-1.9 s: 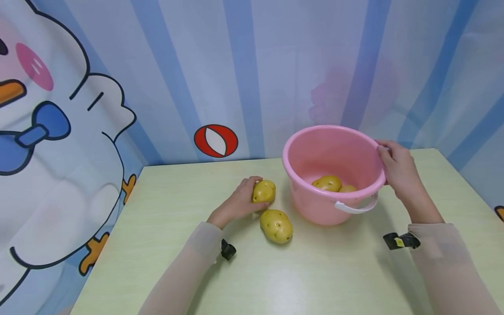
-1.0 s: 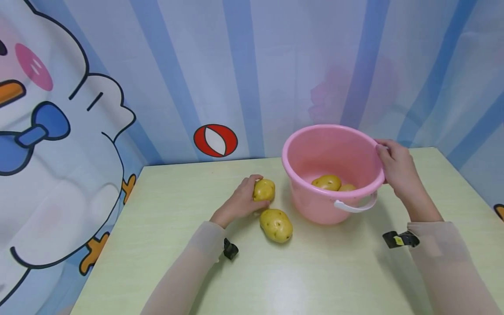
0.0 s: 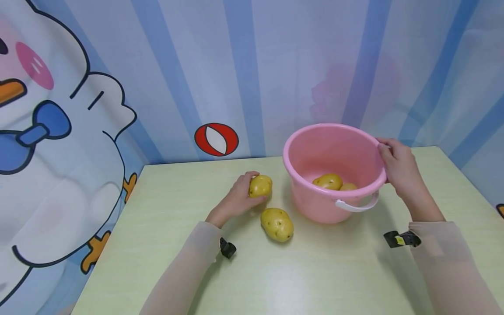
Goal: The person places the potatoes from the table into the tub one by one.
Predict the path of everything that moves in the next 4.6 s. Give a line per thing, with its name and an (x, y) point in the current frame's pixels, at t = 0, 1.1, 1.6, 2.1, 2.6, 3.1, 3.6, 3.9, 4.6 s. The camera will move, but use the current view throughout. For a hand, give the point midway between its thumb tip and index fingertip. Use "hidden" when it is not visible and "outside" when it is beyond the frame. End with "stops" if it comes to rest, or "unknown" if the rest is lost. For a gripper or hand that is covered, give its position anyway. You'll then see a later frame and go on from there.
yellow potato: (260, 186) (258, 182) (257, 177) (255, 173) (254, 169) (254, 165) (257, 160) (260, 158) (270, 148)
left hand: (262, 183) (260, 178) (259, 174) (257, 169) (256, 166) (257, 163) (260, 158) (262, 156) (272, 148)

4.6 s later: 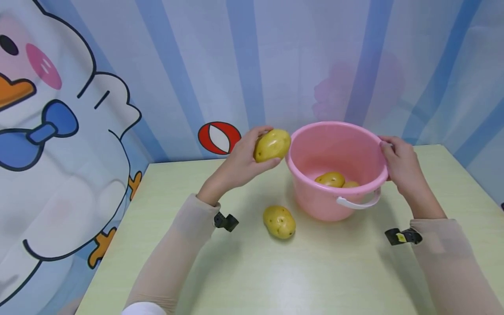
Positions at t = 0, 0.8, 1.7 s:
yellow potato: (272, 145) (286, 136) (310, 127)
left hand: (274, 145) (286, 136) (309, 128)

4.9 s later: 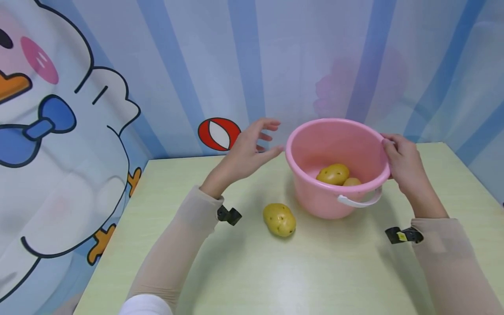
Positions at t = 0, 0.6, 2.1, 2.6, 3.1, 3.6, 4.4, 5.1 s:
left hand: (279, 138) (271, 143) (273, 172) (277, 183) (277, 191) (278, 199) (282, 211) (282, 217)

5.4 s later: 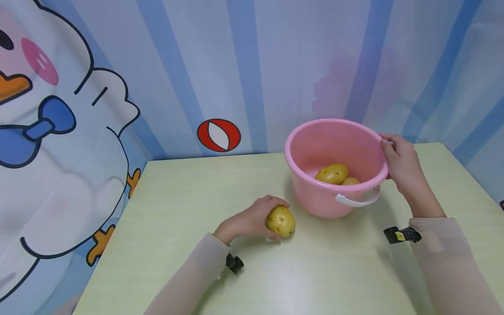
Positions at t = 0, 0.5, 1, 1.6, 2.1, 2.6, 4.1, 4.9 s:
yellow potato: (279, 220) (280, 220) (280, 220) (278, 215) (276, 205) (273, 198) (272, 170) (275, 157)
left hand: (282, 218) (282, 217) (283, 217) (280, 212) (279, 202) (276, 195) (275, 171) (279, 159)

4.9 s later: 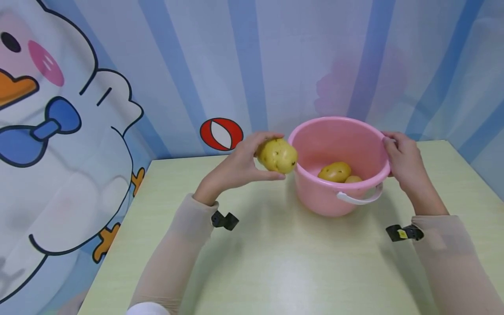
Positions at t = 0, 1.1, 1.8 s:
yellow potato: (277, 155) (293, 138) (310, 134)
left hand: (281, 157) (296, 141) (312, 137)

